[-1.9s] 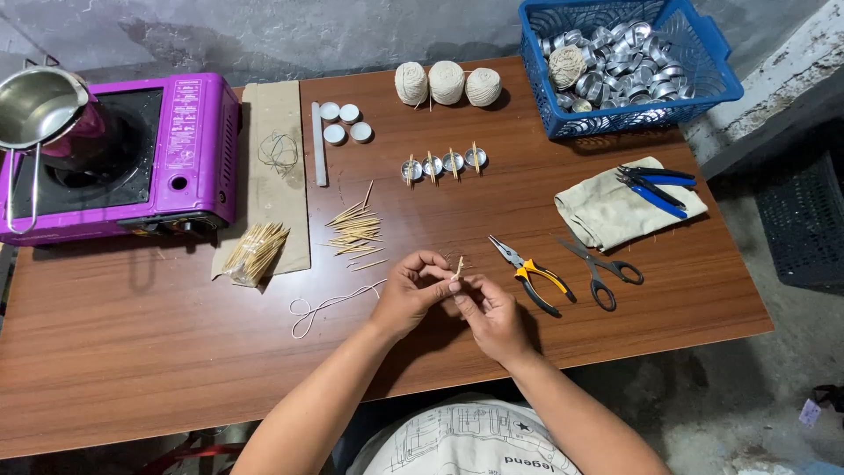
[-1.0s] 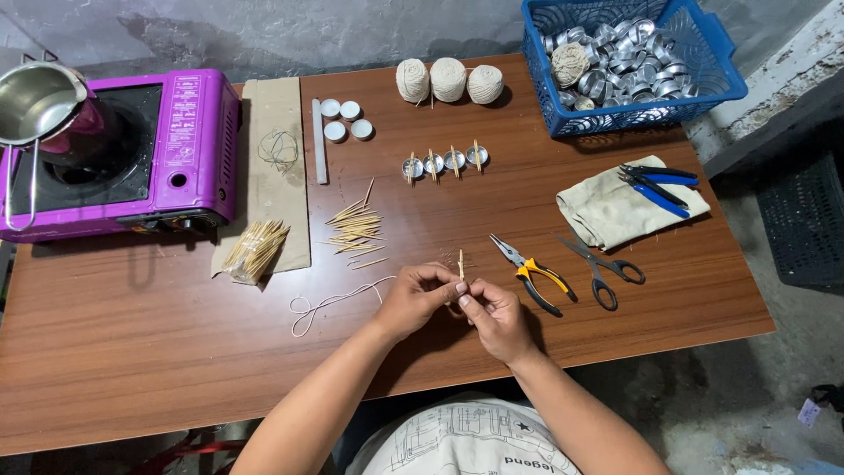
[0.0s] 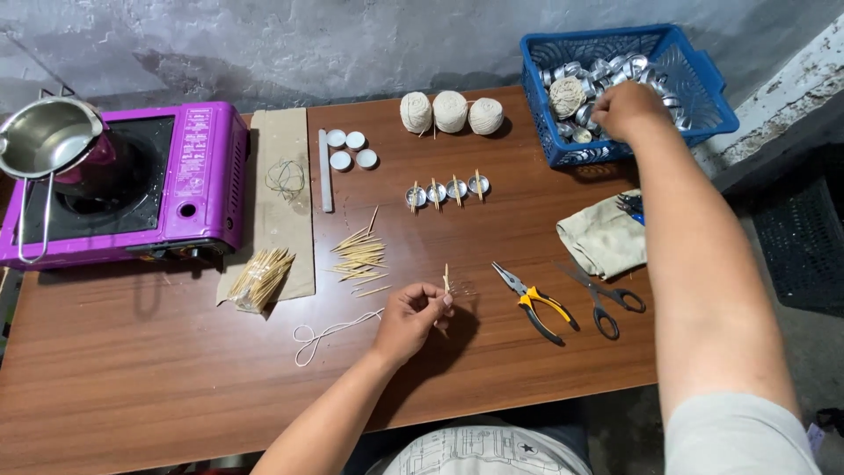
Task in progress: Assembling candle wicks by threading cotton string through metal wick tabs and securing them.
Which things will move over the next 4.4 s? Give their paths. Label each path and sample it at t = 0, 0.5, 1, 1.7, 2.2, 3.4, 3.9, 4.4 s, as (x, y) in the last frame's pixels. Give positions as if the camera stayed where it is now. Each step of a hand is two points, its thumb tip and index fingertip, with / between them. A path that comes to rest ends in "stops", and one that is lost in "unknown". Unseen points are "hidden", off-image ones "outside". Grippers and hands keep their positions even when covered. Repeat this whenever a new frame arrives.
toothpick wick holder with short wick: (447, 281) (448, 282) (448, 280) (445, 282) (438, 281) (433, 281) (504, 184) (500, 186)
aluminium tealight cup: hidden hidden (620, 79) (566, 114) (503, 187) stops
left hand: (449, 298)/(449, 304) (450, 301)/(449, 307) (450, 300)/(449, 306) (451, 299)/(449, 297) (445, 294)/(445, 294) (445, 288)/(444, 280) (451, 300)/(448, 293) (446, 297)/(445, 293)
right hand: (593, 116)/(592, 119) (610, 126)/(618, 119) (629, 76)/(627, 63) (569, 104)/(574, 96) (506, 181)/(507, 176) (442, 299)/(437, 296) (511, 203)/(505, 204) (505, 200)/(506, 209)

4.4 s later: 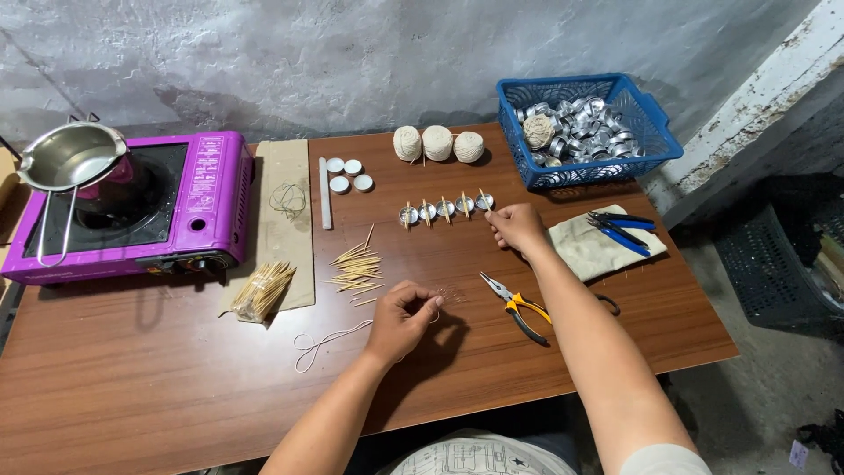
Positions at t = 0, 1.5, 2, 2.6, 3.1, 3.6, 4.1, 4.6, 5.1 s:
length of white cotton string: (334, 335) (336, 335) (336, 335) (341, 332) (340, 335) (340, 336) (337, 335) (355, 325) (355, 325)
small loop of thin wire: (454, 293) (454, 293) (454, 293) (454, 293) (454, 293) (451, 289) (449, 285) (451, 270) (452, 271)
left hand: (441, 299)/(440, 295) (424, 300)/(423, 287) (424, 305)/(416, 292) (439, 303)/(442, 291) (405, 283)/(403, 277) (435, 291)/(437, 292) (428, 282)/(432, 286) (353, 283)/(358, 266) (351, 277)/(352, 275)
right hand: (490, 215)/(491, 224) (431, 306)/(431, 289) (429, 316)/(431, 318) (439, 307)/(440, 306) (486, 290)/(474, 269) (464, 289)/(457, 280) (464, 279)/(462, 274) (452, 287)/(447, 285) (451, 290)/(447, 287)

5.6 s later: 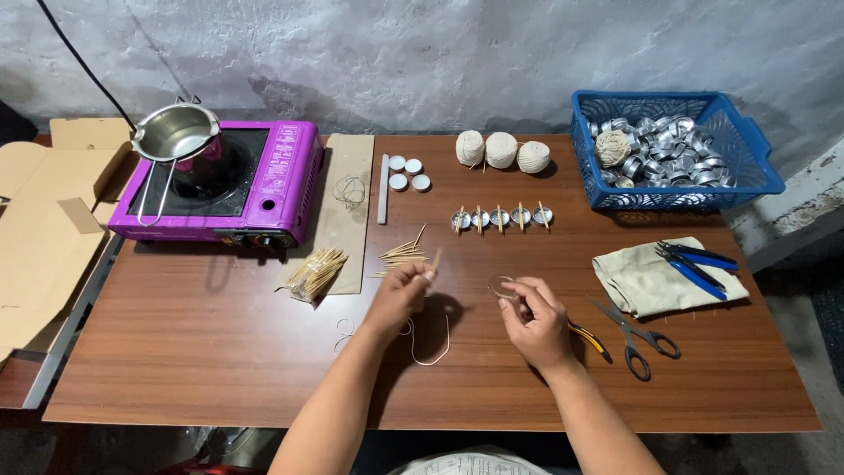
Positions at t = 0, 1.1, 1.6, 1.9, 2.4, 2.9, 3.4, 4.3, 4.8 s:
length of white cotton string: (406, 326) (377, 327) stops
pair of wooden toothpicks: (435, 263) (454, 286) (485, 297) (482, 294) (479, 298) stops
left hand: (432, 274)/(437, 272) (452, 284)/(456, 273) (470, 300)/(467, 282) (471, 298)/(469, 280) (461, 287)/(460, 278) (469, 296)/(471, 289) (473, 302)/(469, 292) (477, 300)/(476, 299) (479, 306)/(478, 305)
right hand: (505, 300)/(504, 288) (475, 315)/(471, 310) (481, 306)/(482, 314) (480, 304)/(479, 302) (479, 311)/(481, 304) (484, 305)/(483, 299) (481, 309)/(480, 301) (476, 313)/(478, 306) (486, 303)/(480, 300)

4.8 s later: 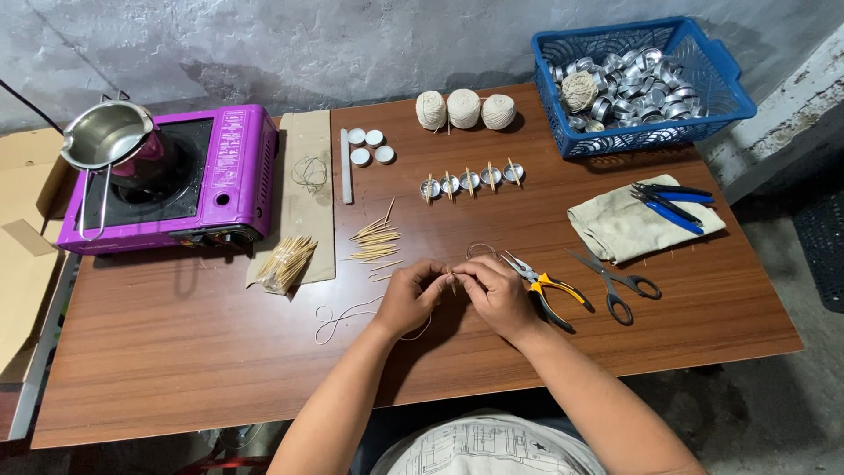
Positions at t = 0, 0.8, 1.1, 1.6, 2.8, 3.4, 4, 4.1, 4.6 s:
right hand: (461, 273)/(455, 271) (458, 279)/(453, 279) (461, 276)/(456, 276) (462, 282)/(458, 257) (457, 291)/(456, 288) (456, 288)/(454, 284) (454, 284)/(446, 288) stops

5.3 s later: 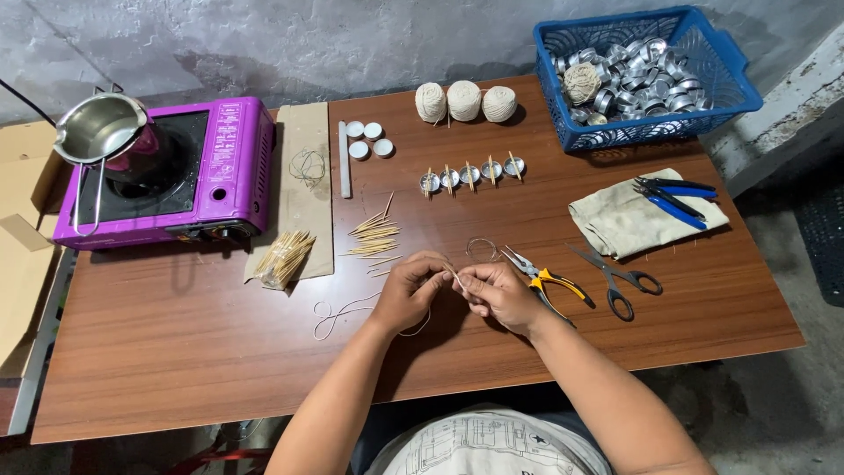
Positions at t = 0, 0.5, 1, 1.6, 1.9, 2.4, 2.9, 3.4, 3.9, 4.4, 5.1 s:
pair of wooden toothpicks: (458, 278) (457, 276) (457, 276) (455, 279) (448, 277) (447, 275) (448, 277) (452, 272) (448, 262) stops
black-handled scissors: (613, 274) (613, 274) (613, 274) (613, 274) (613, 274) (613, 274) (613, 274) (613, 274) (613, 274) (614, 281) (492, 338)
left hand: (451, 274)/(454, 275) (456, 275)/(459, 275) (455, 276)/(458, 275) (451, 272)/(451, 269) (448, 267)/(448, 268) (448, 270)/(445, 278) (445, 281)/(448, 276) (445, 276)/(449, 275) (437, 268)/(439, 265) stops
right hand: (460, 278)/(452, 287) (462, 278)/(458, 289) (462, 277)/(461, 290) (461, 277)/(456, 290) (456, 276)/(449, 281) (457, 275)/(450, 272) (460, 275)/(452, 274) (459, 274)/(452, 271) (544, 243)/(534, 233) (636, 316)/(627, 273) (506, 362)/(477, 356)

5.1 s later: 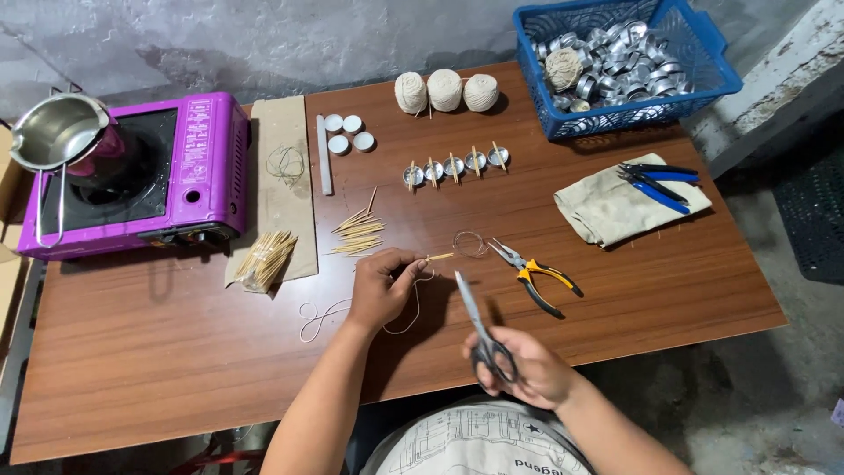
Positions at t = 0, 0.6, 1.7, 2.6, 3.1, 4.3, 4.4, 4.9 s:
small loop of thin wire: (470, 243) (470, 243) (470, 243) (470, 243) (469, 271) (452, 289) (451, 289) (445, 288)
pair of wooden toothpicks: (438, 257) (433, 252) (439, 258) (444, 263) (448, 264) (456, 276) stops
black-handled scissors: (481, 332) (460, 313) (586, 267) (595, 276) stops
left hand: (424, 263)/(426, 263) (419, 258)/(422, 256) (426, 263)/(428, 262) (431, 267)/(434, 266) (434, 269)/(436, 266) (444, 277)/(444, 277) (444, 277)/(445, 276) (440, 270)/(444, 270)
right hand: (497, 355)/(467, 350) (481, 326)/(448, 328) (594, 298)/(594, 283) (497, 257)/(489, 236) (483, 274)/(479, 273) (467, 270)/(458, 270) (467, 266)/(458, 266) (459, 273)/(451, 268)

